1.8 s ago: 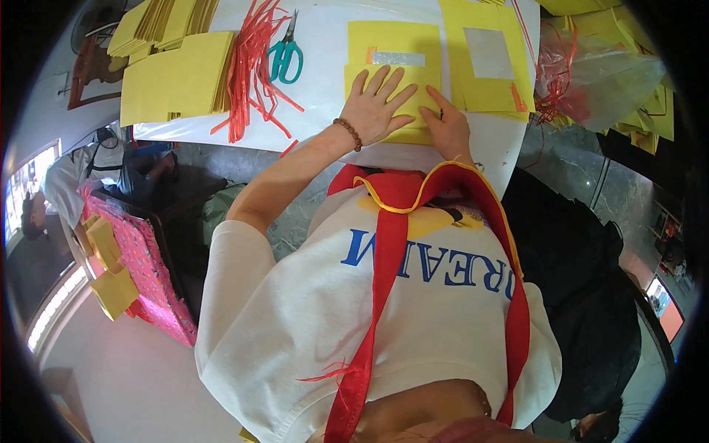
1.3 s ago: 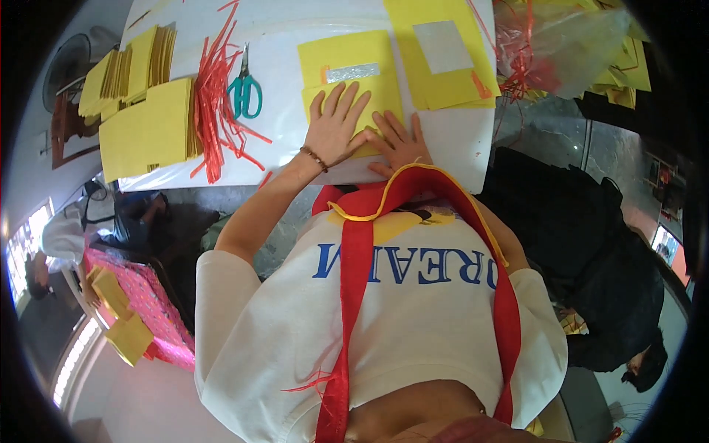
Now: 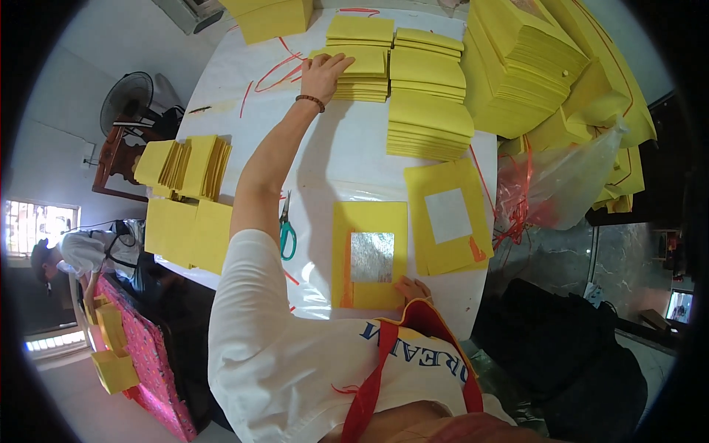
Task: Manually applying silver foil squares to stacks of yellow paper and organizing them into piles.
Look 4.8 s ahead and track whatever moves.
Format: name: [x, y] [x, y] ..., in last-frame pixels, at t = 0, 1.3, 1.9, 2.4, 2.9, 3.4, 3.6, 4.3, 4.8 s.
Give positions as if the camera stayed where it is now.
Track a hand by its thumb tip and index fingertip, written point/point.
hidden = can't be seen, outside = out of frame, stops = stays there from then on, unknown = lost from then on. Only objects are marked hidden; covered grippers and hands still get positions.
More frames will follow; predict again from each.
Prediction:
yellow paper bundle with silver foil: [370, 255] [370, 255] [361, 272] [358, 277] [360, 275] [361, 269] [356, 289] [358, 287] [358, 282]
left hand: [333, 71]/[351, 58] [324, 163]/[340, 143] [350, 301]/[357, 284] [351, 280]/[350, 276] [351, 278]/[353, 274] [335, 266]/[353, 255] [330, 275]/[351, 267] [344, 274]/[338, 270] [343, 270]/[330, 247]
right hand: [398, 300]/[395, 286] [398, 298]/[398, 287] [401, 294]/[399, 283] [410, 284]/[403, 273] [410, 283]/[404, 273] [405, 279]/[406, 268] [405, 288]/[410, 272] [396, 278]/[405, 257] [392, 274]/[398, 255]

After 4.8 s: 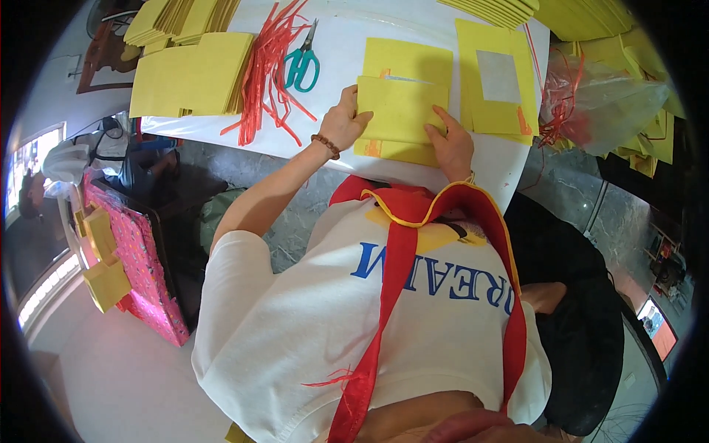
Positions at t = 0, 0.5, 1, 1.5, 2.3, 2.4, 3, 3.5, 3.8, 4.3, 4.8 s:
yellow paper bundle with silver foil: [402, 110] [402, 115] [399, 108] [400, 104] outside outside outside outside stops
left hand: [369, 114]/[356, 88] [414, 135]/[414, 101] [407, 143]/[416, 108] [395, 128]/[413, 107] outside outside outside outside outside outside outside
right hand: [427, 126]/[435, 108] [425, 128]/[432, 109] [406, 154]/[421, 117] [440, 149]/[449, 121] [471, 175]/[477, 161] stops

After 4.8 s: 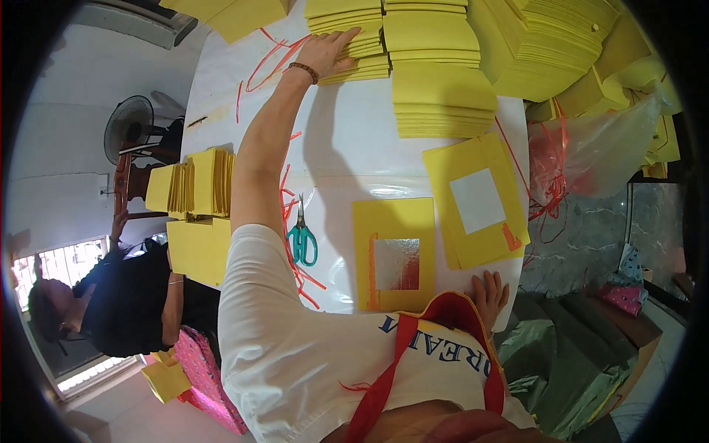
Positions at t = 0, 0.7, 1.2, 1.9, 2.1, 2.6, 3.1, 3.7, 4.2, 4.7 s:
yellow paper bundle with silver foil: [394, 255] [394, 255] [394, 255] [394, 255] [394, 255] [389, 278] [388, 279] [385, 272] [381, 306] [383, 281]
left hand: [349, 59]/[355, 30] [354, 57]/[350, 37] [356, 67]/[355, 43] [325, 56]/[318, 30] [346, 146]/[350, 121] [367, 277]/[359, 252] [380, 292]/[392, 273] [361, 269]/[363, 249] [358, 296]/[368, 288] [361, 274]/[357, 270]
right hand: [469, 293]/[477, 278] [470, 293]/[476, 279] [470, 292]/[477, 278] [471, 288]/[477, 274] [470, 285]/[475, 272] [432, 277]/[434, 257] [443, 273]/[440, 256] [425, 251]/[425, 240] [424, 307]/[426, 298] [426, 269]/[436, 241]

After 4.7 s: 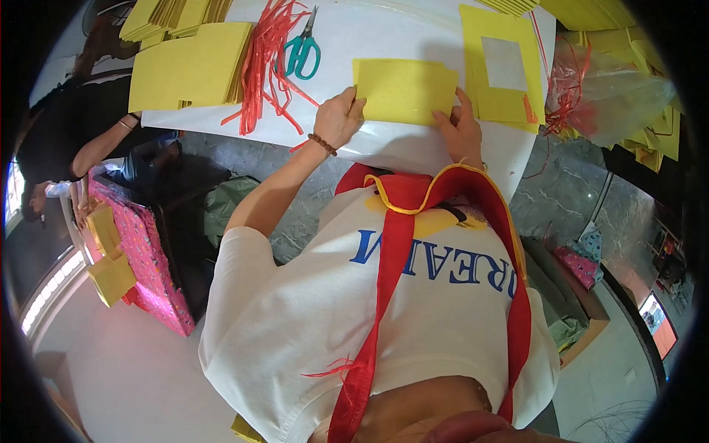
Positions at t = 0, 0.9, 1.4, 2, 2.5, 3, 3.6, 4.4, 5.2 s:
yellow paper bundle with silver foil: [404, 92] [399, 88] [398, 90] [400, 87] [399, 85] hidden outside outside outside
left hand: [363, 102]/[358, 100] [360, 99]/[352, 69] [416, 120]/[424, 85] [403, 128]/[417, 92] [392, 110]/[412, 88] unknown
right hand: [437, 115]/[452, 91] [432, 99]/[435, 85] [430, 101]/[434, 86] [405, 136]/[418, 102] [433, 125]/[438, 99] [428, 126]/[430, 108] [426, 131]/[424, 116] [422, 129]/[423, 115] [491, 111]/[495, 101]

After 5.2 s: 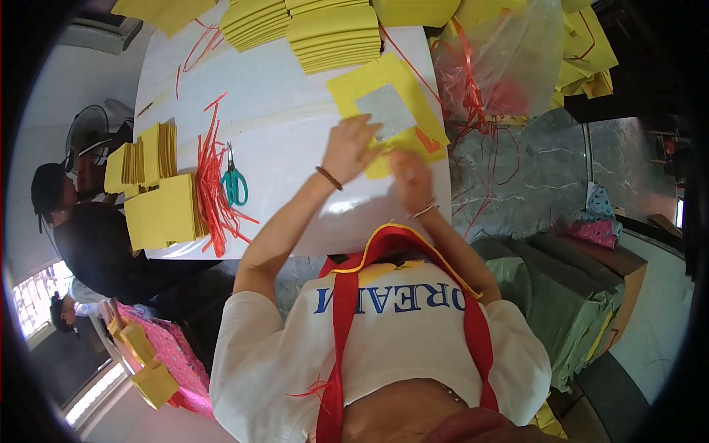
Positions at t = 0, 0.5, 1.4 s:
left hand: [379, 150]/[377, 126] [382, 155]/[382, 150] [378, 158]/[371, 143]
right hand: [389, 167]/[389, 154] [450, 127]/[443, 120] [424, 121]/[417, 112]

